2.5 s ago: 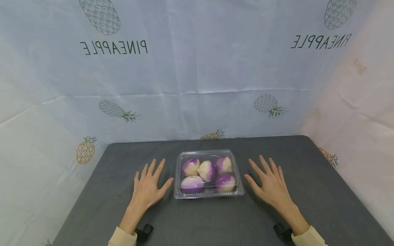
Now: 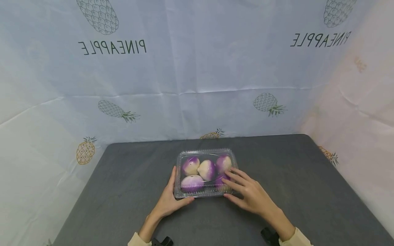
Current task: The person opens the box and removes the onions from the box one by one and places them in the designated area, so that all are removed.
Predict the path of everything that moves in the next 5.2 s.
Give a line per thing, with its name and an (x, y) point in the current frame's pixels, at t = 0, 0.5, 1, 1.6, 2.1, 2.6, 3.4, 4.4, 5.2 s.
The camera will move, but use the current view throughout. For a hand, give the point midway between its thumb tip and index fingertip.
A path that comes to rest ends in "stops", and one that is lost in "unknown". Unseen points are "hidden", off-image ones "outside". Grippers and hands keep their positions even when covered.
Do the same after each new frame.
right hand: (223, 190) (224, 191) (224, 191) (218, 191) (215, 187) (202, 187) (193, 189) stops

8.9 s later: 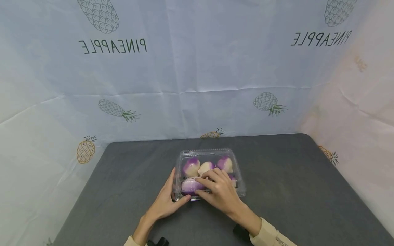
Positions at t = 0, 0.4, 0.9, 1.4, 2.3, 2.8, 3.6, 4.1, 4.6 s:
clear plastic clamshell box: (209, 175) (209, 176) (210, 177) (209, 177) (210, 177) (210, 177) (212, 180) (212, 182) (212, 184)
left hand: (180, 183) (183, 183) (183, 186) (183, 186) (183, 186) (183, 186) (185, 191) (184, 189) (188, 191)
right hand: (195, 188) (197, 187) (207, 174) (222, 153) (238, 134) (236, 128) (234, 133) (234, 138) (234, 144)

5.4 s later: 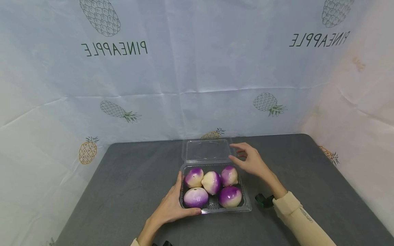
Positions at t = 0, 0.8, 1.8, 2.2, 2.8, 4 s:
purple and white onion: (230, 197) (229, 198) (227, 197) (228, 198) (227, 197) (226, 181)
right hand: (231, 153) (226, 200) (226, 201) (224, 201) (223, 201) (228, 186)

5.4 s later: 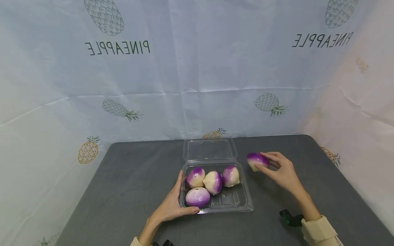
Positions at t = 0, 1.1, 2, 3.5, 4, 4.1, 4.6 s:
right hand: (261, 162) (263, 165) (261, 168) (244, 172) (228, 180) (224, 181) (216, 184)

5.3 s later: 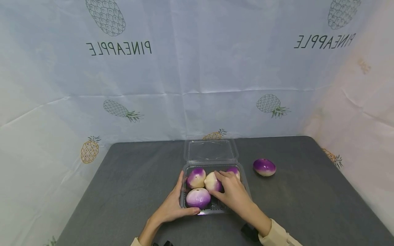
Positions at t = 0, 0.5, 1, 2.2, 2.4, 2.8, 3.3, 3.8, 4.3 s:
purple and white onion: (214, 183) (214, 183) (214, 183) (216, 181) (218, 178) (223, 175) (230, 170) (237, 168) (253, 163)
right hand: (213, 184) (212, 183) (211, 183) (214, 182) (217, 179) (223, 176) (232, 172) (240, 170) (257, 164)

